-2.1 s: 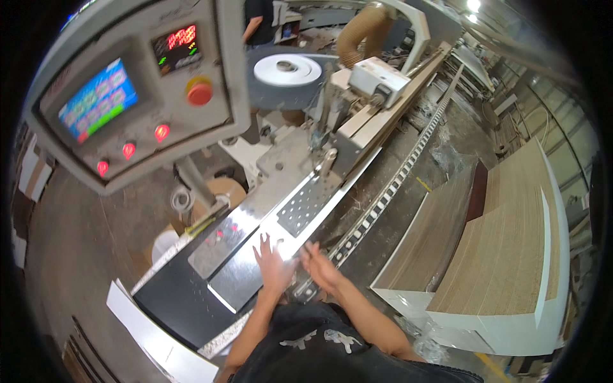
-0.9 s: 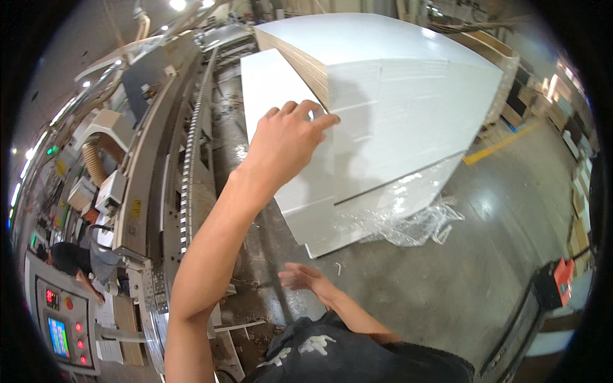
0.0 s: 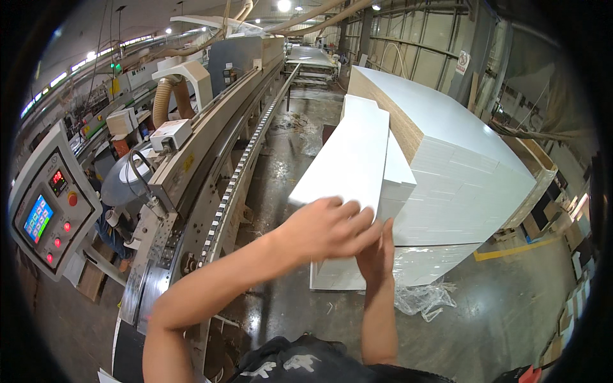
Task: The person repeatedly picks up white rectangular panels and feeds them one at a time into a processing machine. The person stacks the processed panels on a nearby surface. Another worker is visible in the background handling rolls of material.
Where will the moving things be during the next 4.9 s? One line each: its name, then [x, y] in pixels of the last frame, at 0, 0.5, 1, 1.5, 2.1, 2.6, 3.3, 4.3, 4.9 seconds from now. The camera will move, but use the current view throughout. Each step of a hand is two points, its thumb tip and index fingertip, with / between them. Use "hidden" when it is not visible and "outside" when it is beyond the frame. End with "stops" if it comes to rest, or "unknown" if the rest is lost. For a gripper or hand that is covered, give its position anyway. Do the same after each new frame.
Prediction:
white rectangular panel: [350, 158] [256, 234] [181, 320] [163, 320] [162, 293] [171, 267] [193, 215] hidden hidden
white rectangular panel: [397, 163] [397, 163] [397, 163] [397, 163] [397, 163] [397, 163] [397, 163] [371, 138] [238, 215]
left hand: [357, 230]/[373, 219] [172, 332]/[153, 310] outside outside/[157, 379] [170, 367]/[153, 360] [173, 324]/[159, 325] [178, 292]/[171, 281] [351, 169]/[340, 176] [135, 286]/[146, 282]
right hand: [390, 217]/[359, 205] [258, 249]/[264, 228] [200, 301]/[200, 296] [175, 304]/[180, 286] [185, 280]/[184, 267] [189, 241]/[192, 236] [192, 236]/[190, 250] [339, 284]/[325, 281] [322, 214]/[295, 201]

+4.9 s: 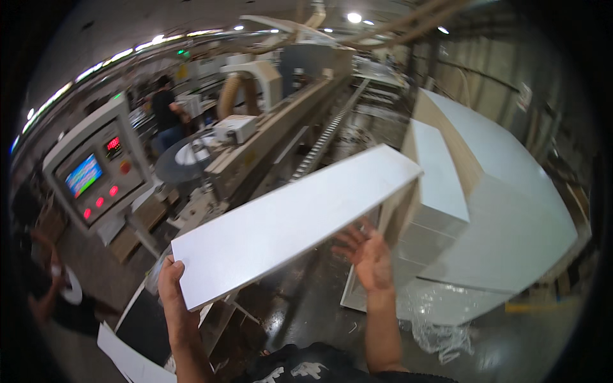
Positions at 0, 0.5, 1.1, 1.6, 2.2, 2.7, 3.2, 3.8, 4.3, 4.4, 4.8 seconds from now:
white rectangular panel: [297, 220] [203, 305] [187, 295] [187, 276] [206, 254] [222, 250] [257, 183] [257, 183] [257, 183] hidden hidden
left hand: [174, 263]/[186, 261] [164, 356]/[165, 353] [170, 349]/[156, 343] [180, 348]/[161, 343] [196, 312]/[176, 304] [216, 275]/[200, 266] [211, 292]/[207, 281] [269, 296]/[266, 283] [460, 238]/[467, 216] [462, 240]/[466, 218] [439, 223]/[457, 208]
right hand: [375, 236]/[352, 218] [229, 290]/[228, 291] [205, 293]/[219, 272] [203, 290]/[220, 261] [224, 251]/[239, 223] [219, 241]/[219, 255] [253, 215]/[248, 228] [327, 306]/[317, 310] [392, 311]/[385, 307] [398, 311]/[390, 307] [401, 292]/[392, 286]

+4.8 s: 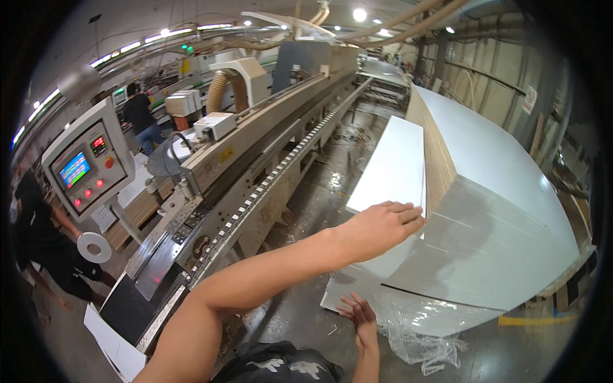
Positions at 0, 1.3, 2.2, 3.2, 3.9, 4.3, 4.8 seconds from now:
white rectangular panel: [393, 168] [180, 295] [169, 281] [180, 259] [221, 219] [237, 181] [237, 181]
left hand: [396, 233]/[420, 217] [148, 341]/[143, 334] [158, 335]/[142, 328] [166, 302]/[148, 293] [178, 280]/[170, 270] [187, 286]/[183, 275] [246, 265]/[246, 246]
right hand: [357, 304]/[353, 295] [197, 287]/[201, 282] [179, 283]/[198, 252] [198, 255]/[213, 225] [209, 212]/[206, 229] [236, 217]/[230, 227] [289, 296]/[283, 295]

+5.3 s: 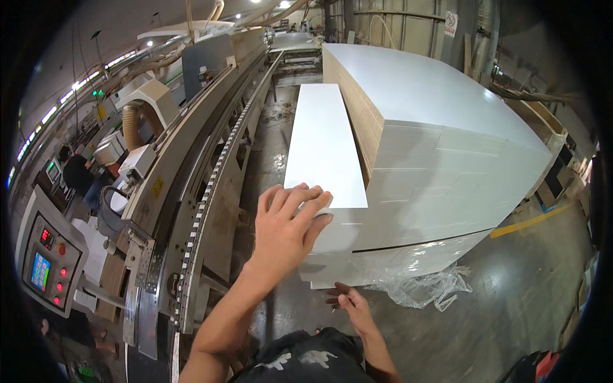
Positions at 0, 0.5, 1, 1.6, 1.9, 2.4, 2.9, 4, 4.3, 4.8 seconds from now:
white rectangular panel: [324, 139] [282, 186] [187, 293] [164, 348] [160, 339] [153, 329] [152, 298] [168, 209] [168, 209] hidden
white rectangular panel: hidden [290, 122] [290, 122] [290, 122] [290, 122] [290, 122] [290, 122] [290, 122] [290, 122] [321, 139]
left hand: [323, 217]/[326, 198] [244, 260]/[245, 258] [153, 359]/[145, 351] outside outside [176, 382]/outside [175, 358]/[160, 359] [161, 321]/[156, 313] [178, 305]/[175, 294] [341, 217]/[364, 204]
right hand: [338, 295]/[334, 285] [320, 274]/[305, 253] [215, 284]/[216, 267] [177, 329]/[180, 318] [173, 329]/[177, 304] [173, 326]/[170, 292] [174, 297]/[171, 259] [181, 260]/[182, 269] [241, 302]/[240, 302] [318, 312]/[315, 305]

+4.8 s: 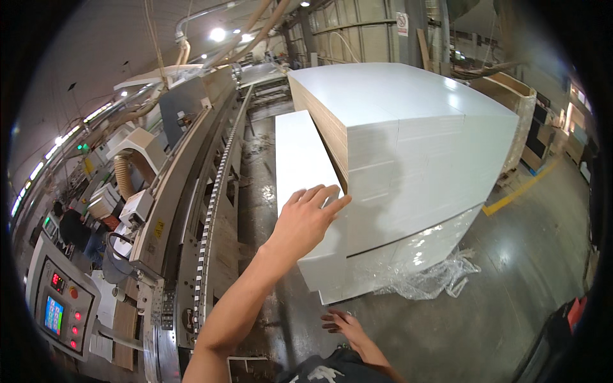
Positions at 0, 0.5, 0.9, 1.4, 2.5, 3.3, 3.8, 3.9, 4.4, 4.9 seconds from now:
white rectangular panel: [302, 158] [281, 174] [232, 254] [202, 341] [191, 347] [188, 307] [172, 260] [172, 260] hidden hidden
white rectangular panel: hidden [300, 152] [300, 152] [300, 152] [300, 152] [300, 152] [300, 152] [300, 152] [300, 152] [288, 170]
left hand: [330, 215]/[346, 199] [288, 242]/[301, 225] [181, 352]/[179, 346] outside outside [193, 345]/[181, 347] [190, 351]/[186, 346] [196, 350]/[194, 344] [265, 272]/[259, 256] [264, 220]/[259, 212]
right hand: [333, 316]/[329, 311] [325, 286]/[317, 280] [251, 257]/[245, 249] [205, 352]/[204, 345] [197, 337]/[189, 309] [180, 317]/[192, 331] [192, 293]/[195, 302] [196, 308]/[196, 311] [317, 277]/[321, 255] [300, 257]/[320, 217]

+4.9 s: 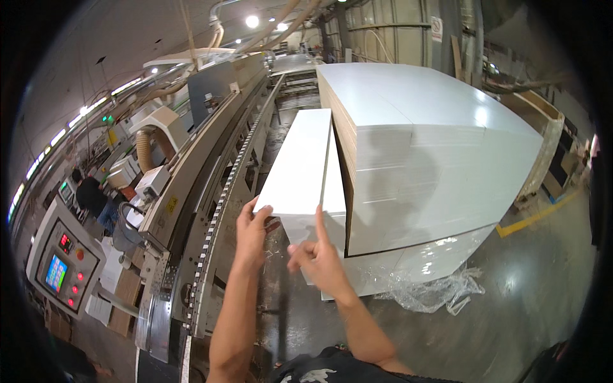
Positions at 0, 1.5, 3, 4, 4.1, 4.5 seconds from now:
white rectangular panel: [299, 161] [184, 333] [189, 276] [190, 211] [190, 211] hidden
white rectangular panel: [334, 182] [334, 182] [334, 182] [334, 182] [334, 182] [319, 162]
left hand: [267, 206]/[264, 198] [182, 380]/[171, 381] [188, 312]/[176, 314] [197, 308]/[196, 299] [213, 294]/[213, 284] [286, 215]/[281, 205]
right hand: [292, 248]/[321, 212] [193, 325]/[194, 298] [178, 279]/[184, 298] [248, 276]/[249, 267] [275, 275]/[278, 261] [336, 233]/[364, 211]

